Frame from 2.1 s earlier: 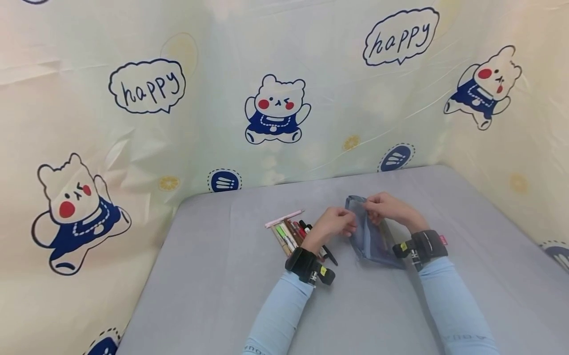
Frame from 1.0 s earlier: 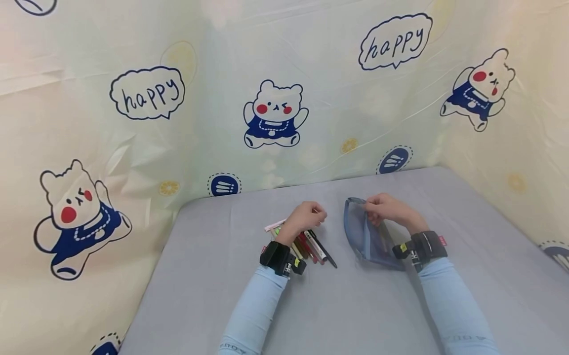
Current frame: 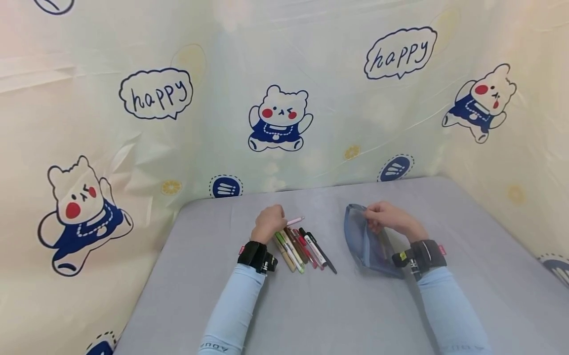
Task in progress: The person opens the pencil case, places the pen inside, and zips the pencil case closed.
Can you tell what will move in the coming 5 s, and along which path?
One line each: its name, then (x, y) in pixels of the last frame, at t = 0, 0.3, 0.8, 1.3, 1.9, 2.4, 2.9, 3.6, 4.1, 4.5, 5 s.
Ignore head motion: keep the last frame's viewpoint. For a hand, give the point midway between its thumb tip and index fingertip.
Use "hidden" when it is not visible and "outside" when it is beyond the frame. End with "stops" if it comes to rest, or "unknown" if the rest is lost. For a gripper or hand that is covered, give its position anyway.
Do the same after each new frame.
light pink pen: (286, 224) (286, 224) (284, 223) (284, 219) (289, 214) (299, 215) (305, 218) (323, 223) (335, 228) (345, 229) (355, 232)
left hand: (275, 221) (274, 226) (273, 228) (274, 225) (281, 217) (292, 216) (297, 218) (315, 226) (328, 230) (338, 232) (348, 235)

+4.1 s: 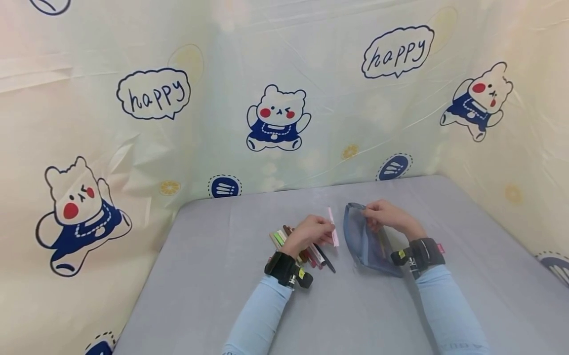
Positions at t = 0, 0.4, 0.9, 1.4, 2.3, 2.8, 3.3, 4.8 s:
light pink pen: (333, 227) (343, 228) (353, 231) (363, 237) hidden hidden hidden hidden
left hand: (326, 229) (337, 231) (347, 234) (348, 232) (331, 228) (311, 228) (293, 226) (262, 237)

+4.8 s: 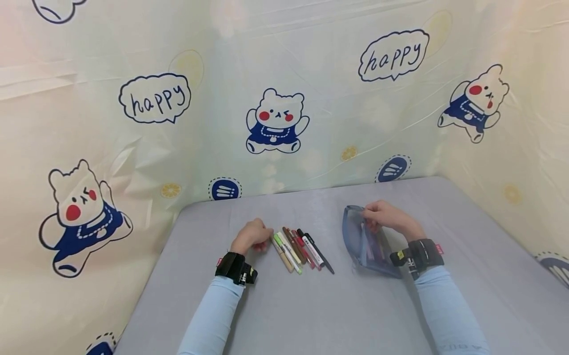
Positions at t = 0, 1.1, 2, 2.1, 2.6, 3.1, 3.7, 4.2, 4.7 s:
tan pen: (282, 254) (275, 256) (280, 246) (281, 245) (287, 244) (300, 245) (322, 239) (336, 236) (345, 237)
left hand: (262, 238) (264, 240) (270, 230) (271, 229) (281, 226) (295, 227) (314, 221) (328, 220) (338, 221)

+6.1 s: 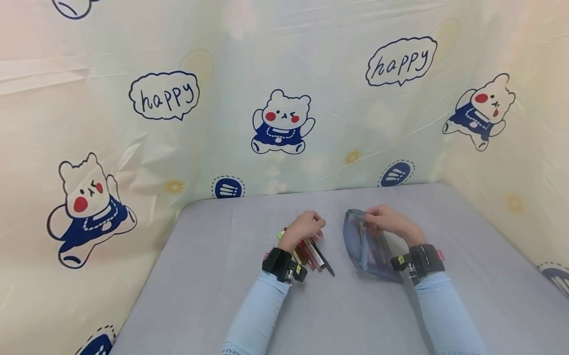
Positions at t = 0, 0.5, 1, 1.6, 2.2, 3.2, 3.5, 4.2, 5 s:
white pen with green cap: (288, 252) (288, 252) (288, 252) (288, 252) (288, 252) (288, 255) (289, 253) (290, 253) (310, 236)
left hand: (315, 224) (297, 225) (280, 232) (271, 238) (273, 238) (273, 239) (273, 236) (275, 234) (297, 216)

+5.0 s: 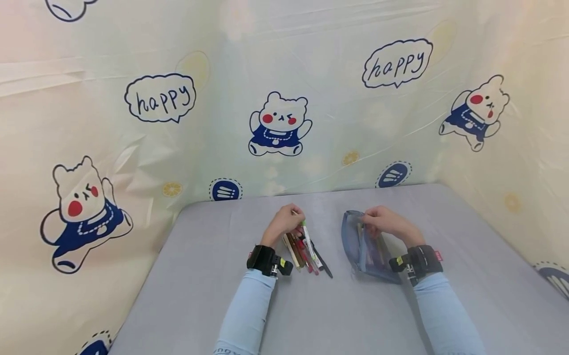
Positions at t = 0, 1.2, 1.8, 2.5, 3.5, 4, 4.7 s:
white pen with green cap: (308, 240) (341, 235) (351, 240) hidden hidden hidden hidden
left hand: (295, 217) (323, 214) (337, 219) (336, 224) (297, 227) (279, 230) (277, 241)

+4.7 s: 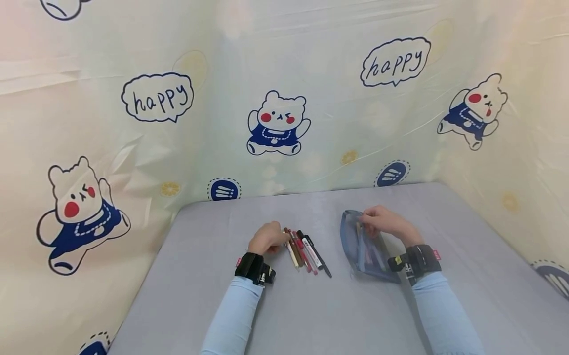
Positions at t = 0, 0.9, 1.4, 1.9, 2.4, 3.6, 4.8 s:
cream pen: (292, 251) (279, 253) (287, 245) (299, 241) (316, 235) (345, 237) (363, 248)
left hand: (276, 241) (272, 240) (279, 237) (289, 230) (305, 223) (332, 222) (337, 228)

